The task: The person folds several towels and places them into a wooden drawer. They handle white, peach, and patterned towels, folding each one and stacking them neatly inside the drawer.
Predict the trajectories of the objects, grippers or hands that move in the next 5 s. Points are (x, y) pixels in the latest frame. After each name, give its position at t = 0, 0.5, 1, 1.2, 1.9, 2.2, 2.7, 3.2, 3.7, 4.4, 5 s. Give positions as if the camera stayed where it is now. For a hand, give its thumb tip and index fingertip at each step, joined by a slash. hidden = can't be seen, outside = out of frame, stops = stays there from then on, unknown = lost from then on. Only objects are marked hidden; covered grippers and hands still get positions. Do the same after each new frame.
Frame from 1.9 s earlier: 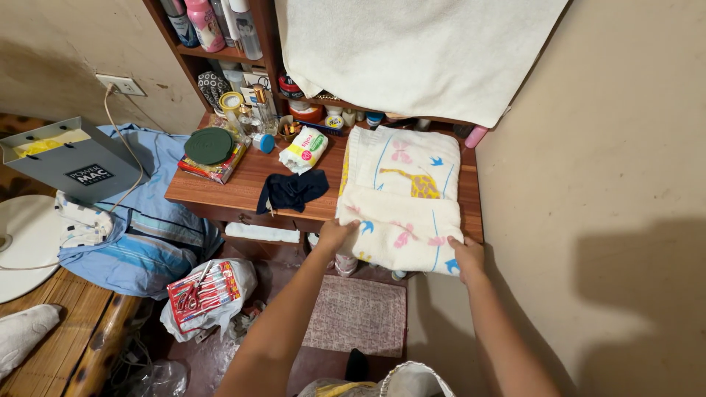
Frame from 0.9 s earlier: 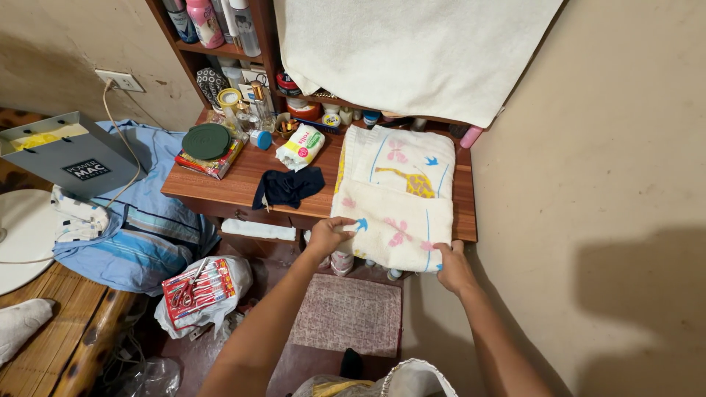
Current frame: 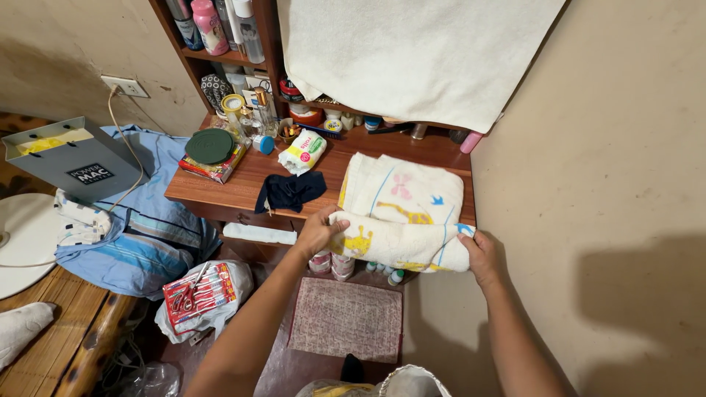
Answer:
white towel with yellow giraffe print: (402, 216) (403, 210) (404, 208) (405, 205) (405, 208) (403, 204) (403, 204) (404, 206) (376, 258) (263, 318) (250, 296)
left hand: (348, 222)/(346, 217) (365, 168)/(355, 175) (363, 184)/(362, 179) (367, 180)/(362, 176) (363, 191)/(351, 189) (391, 187)/(392, 171) (405, 183)/(399, 164) (373, 195)/(343, 182) (336, 250)/(340, 246) (223, 319)/(223, 310) (216, 296)/(216, 285)
right hand: (460, 236)/(461, 236) (470, 199)/(464, 202) (455, 218)/(458, 212) (454, 209)/(457, 207) (455, 217)/(463, 218) (436, 202)/(439, 188) (418, 193)/(426, 177) (445, 212)/(464, 211) (428, 242)/(419, 244) (314, 301)/(316, 294) (297, 284)/(298, 275)

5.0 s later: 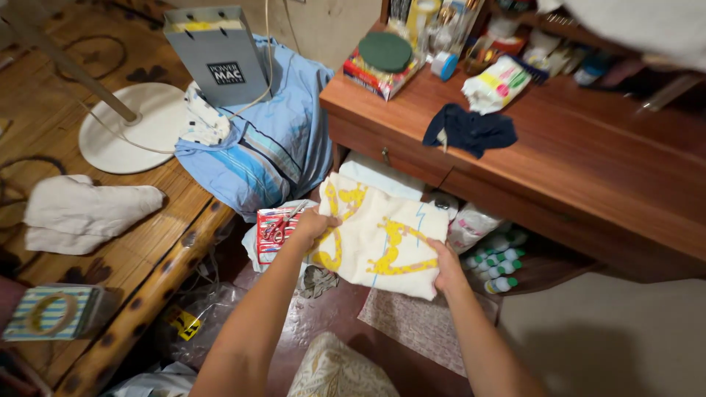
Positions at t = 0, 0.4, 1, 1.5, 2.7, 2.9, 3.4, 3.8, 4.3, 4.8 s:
white towel with yellow giraffe print: (379, 235) (380, 211) (404, 165) (402, 148) (417, 137) (417, 140) (422, 131) stops
left hand: (340, 222)/(339, 211) (339, 206)/(340, 194) (361, 170)/(359, 161) (358, 134)/(362, 139) (383, 169)/(376, 166) (381, 171)/(379, 151) (375, 184)/(373, 171) (335, 192)/(333, 180) (227, 203)/(217, 192) (148, 197)/(137, 186)
right hand: (429, 241)/(427, 232) (417, 222)/(420, 210) (419, 185)/(425, 180) (428, 163)/(437, 153) (387, 173)/(400, 173) (390, 170)/(406, 170) (383, 190)/(394, 179) (341, 203)/(340, 190) (241, 218)/(229, 200) (197, 219)/(181, 203)

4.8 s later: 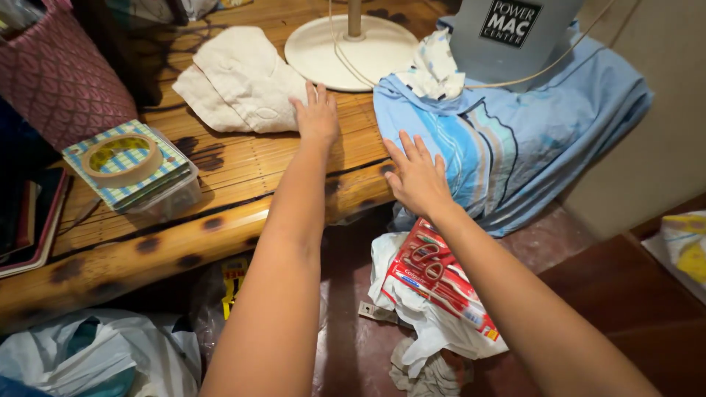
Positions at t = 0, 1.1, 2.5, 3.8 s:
plain off-white towel: (243, 84) (549, 208) hidden hidden
left hand: (330, 115)/(328, 95) outside unknown
right hand: (388, 177)/(386, 140) outside unknown

